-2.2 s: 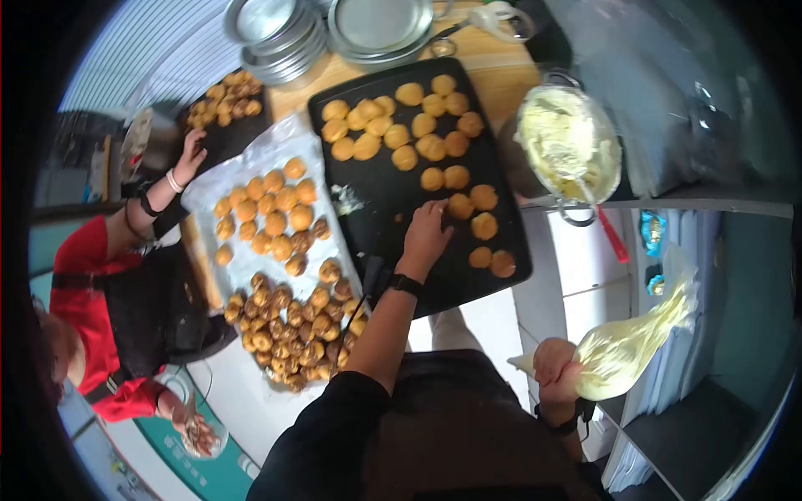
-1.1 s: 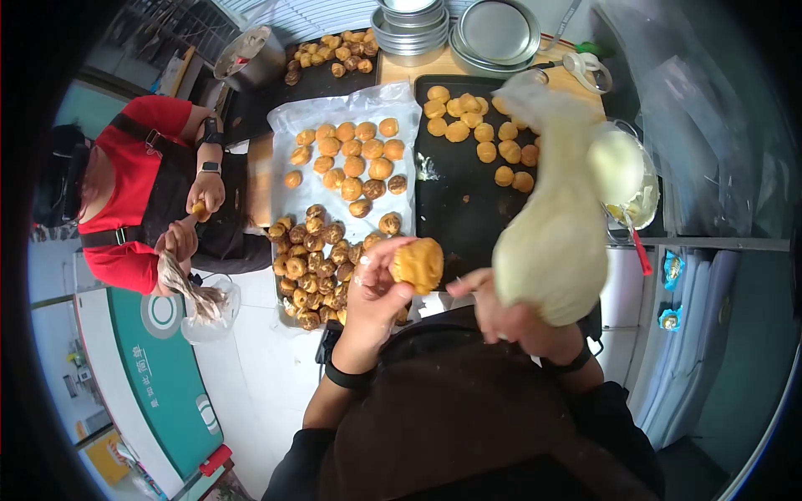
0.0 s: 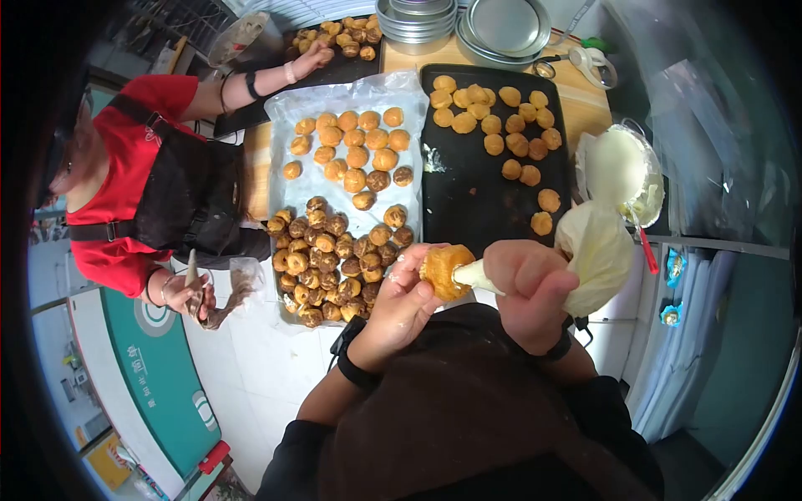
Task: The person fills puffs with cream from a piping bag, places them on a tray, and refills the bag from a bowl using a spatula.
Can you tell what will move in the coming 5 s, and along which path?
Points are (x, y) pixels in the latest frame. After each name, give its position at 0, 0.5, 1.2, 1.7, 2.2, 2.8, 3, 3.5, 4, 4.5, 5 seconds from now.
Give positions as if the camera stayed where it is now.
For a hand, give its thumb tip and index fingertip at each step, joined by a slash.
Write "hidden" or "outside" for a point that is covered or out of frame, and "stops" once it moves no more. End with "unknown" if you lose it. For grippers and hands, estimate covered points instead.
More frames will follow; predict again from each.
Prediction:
cream-filled piping bag: (570, 266) (568, 272) (530, 243) (524, 262) (541, 266) (648, 320) (655, 332) (651, 279) (565, 299) (625, 245) (621, 244)
golden puff: (446, 271) (314, 171) (306, 174) stops
golden puff: (541, 223) (541, 223) (541, 223) (541, 223) (541, 223) (541, 223) (545, 223) (548, 237) (464, 279) (435, 264) (456, 274)
left hand: (422, 283)/(439, 248) (335, 163)/(316, 163) (493, 290)/(486, 251) (488, 251)/(503, 232) (513, 259)/(520, 240) (559, 256)/(562, 249) (551, 241)/(555, 219) (556, 252)/(561, 207) (475, 304)/(458, 255) (436, 279)/(436, 231) (442, 284)/(447, 239)
right hand: (573, 283)/(530, 289) (513, 262)/(508, 275) (570, 209)/(553, 224) (570, 239)/(549, 234) (615, 241)/(588, 254) (638, 316)/(651, 295) (640, 327)/(655, 309) (636, 304)/(633, 259) (550, 356)/(520, 280) (603, 313)/(570, 230) (597, 292)/(602, 195)

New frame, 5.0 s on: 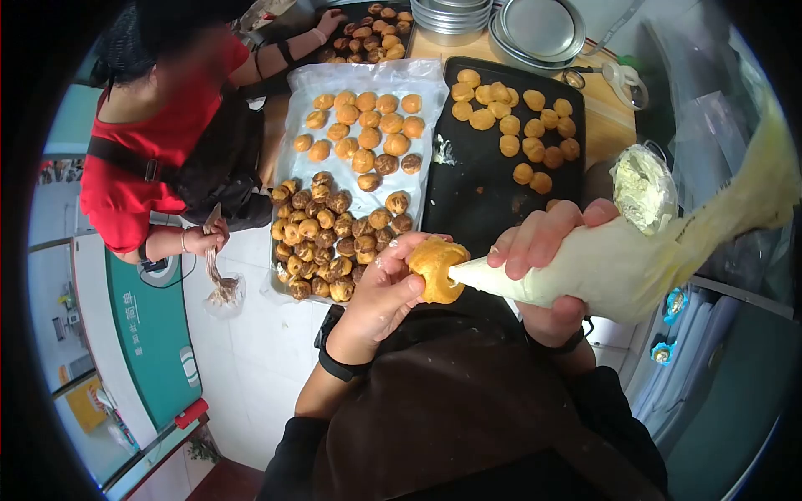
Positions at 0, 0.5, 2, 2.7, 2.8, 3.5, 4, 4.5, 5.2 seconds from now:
cream-filled piping bag: (595, 268) (593, 250) (541, 279) (491, 243) (503, 240) (538, 268) (565, 306) (644, 366) (569, 307)
golden puff: (437, 271) (449, 273) (336, 137) (348, 150) stops
golden puff: (532, 260) (532, 260) (532, 260) (532, 260) (532, 260) (532, 260) (532, 260) (532, 261) (507, 271)
left hand: (418, 276)/(434, 235) (436, 281)/(451, 245) (340, 141)/(334, 143) (475, 270)/(481, 216) (480, 264)/(485, 216) (486, 240)/(507, 232) (542, 263)/(565, 279) (536, 270)/(546, 251) (513, 288)/(517, 254)
right hand: (559, 313)/(585, 215) (599, 232)/(554, 248) (513, 281)/(484, 300) (498, 227)/(493, 210) (540, 202)/(529, 209) (619, 248)/(585, 266) (542, 318)/(584, 257) (628, 356)/(641, 340) (543, 352)/(553, 284)

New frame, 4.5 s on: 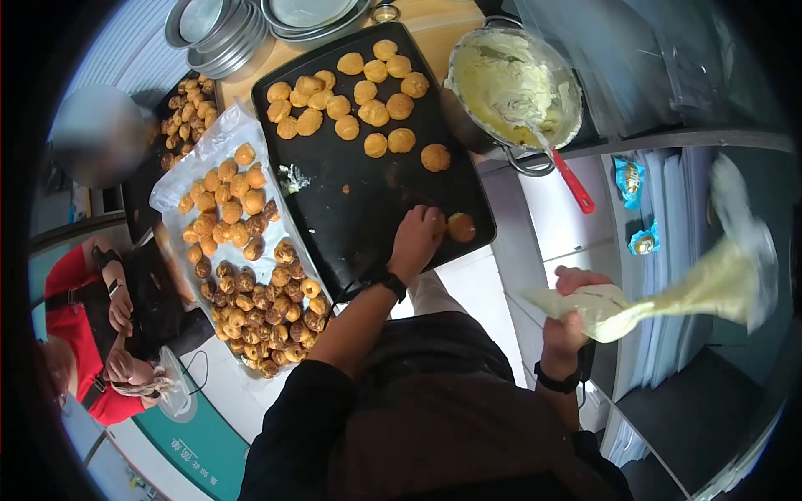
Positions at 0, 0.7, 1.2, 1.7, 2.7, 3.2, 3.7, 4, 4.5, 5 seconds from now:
cream-filled piping bag: (601, 313) (393, 345) (355, 433) (297, 349) (359, 291) (294, 281) (315, 302) (349, 285) (466, 251) (384, 441)
golden puff: (436, 224) (351, 304) (299, 346) (291, 340) (223, 269) (209, 264) stops
golden puff: hidden hidden hidden hidden (308, 229) (308, 229) (308, 229) (308, 229) (324, 228) (244, 378)
left hand: (441, 235)/(438, 211) (359, 323)/(335, 289) (262, 364)/(282, 322) (270, 347)/(274, 323) (227, 264)/(218, 271) (319, 301)/(281, 271) (277, 295)/(314, 269) (326, 294)/(356, 263) (342, 232)/(322, 208) (284, 379)/(260, 305)
right hand: (568, 315)/(587, 274) (401, 398)/(350, 333) (348, 465)/(295, 345) (254, 337)/(265, 333) (316, 309)/(319, 313) (306, 314)/(291, 243) (323, 284)/(327, 278) (388, 221)/(364, 257) (541, 202)/(510, 239) (329, 430)/(345, 409)

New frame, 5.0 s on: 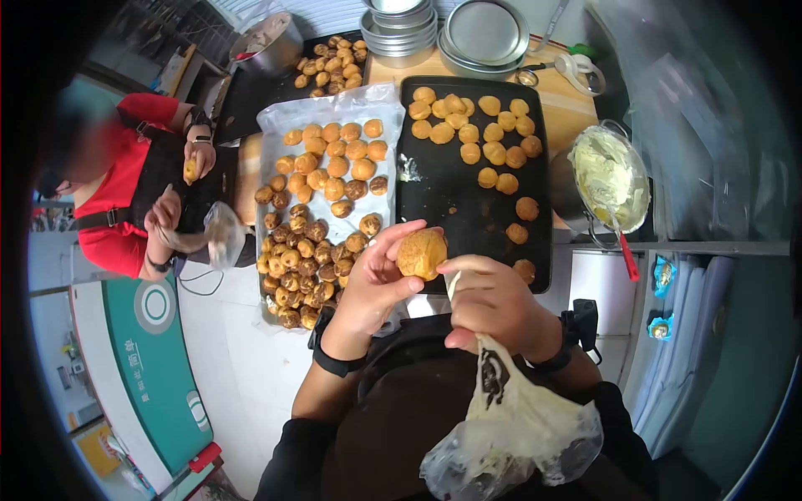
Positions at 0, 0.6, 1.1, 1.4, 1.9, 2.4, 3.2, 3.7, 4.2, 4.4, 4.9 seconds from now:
cream-filled piping bag: (495, 363) (506, 289) (507, 262) (497, 265) (482, 225) (505, 232) (536, 273) (537, 269) (431, 236) (468, 230) (510, 271)
golden puff: (421, 253) (368, 254) (385, 269) (382, 270) (388, 264) (421, 279) (412, 256) (310, 201) (317, 209) stops
left hand: (424, 284)/(420, 222) (368, 271)/(362, 227) (383, 295)/(382, 241) (391, 297)/(378, 243) (408, 289)/(370, 243) (431, 308)/(407, 259) (384, 256)/(406, 235) (323, 200)/(300, 191) (424, 258)/(408, 208) (458, 286)/(435, 233) (478, 231)/(499, 240)
right hand: (441, 345)/(473, 325) (610, 277)/(564, 302) (671, 244)/(608, 267) (662, 259)/(594, 274) (512, 244)/(487, 170) (475, 205)/(481, 197) (548, 286)/(511, 267) (501, 258)/(491, 269) (406, 247)/(417, 191) (518, 182)/(504, 193) (529, 281)/(525, 238)

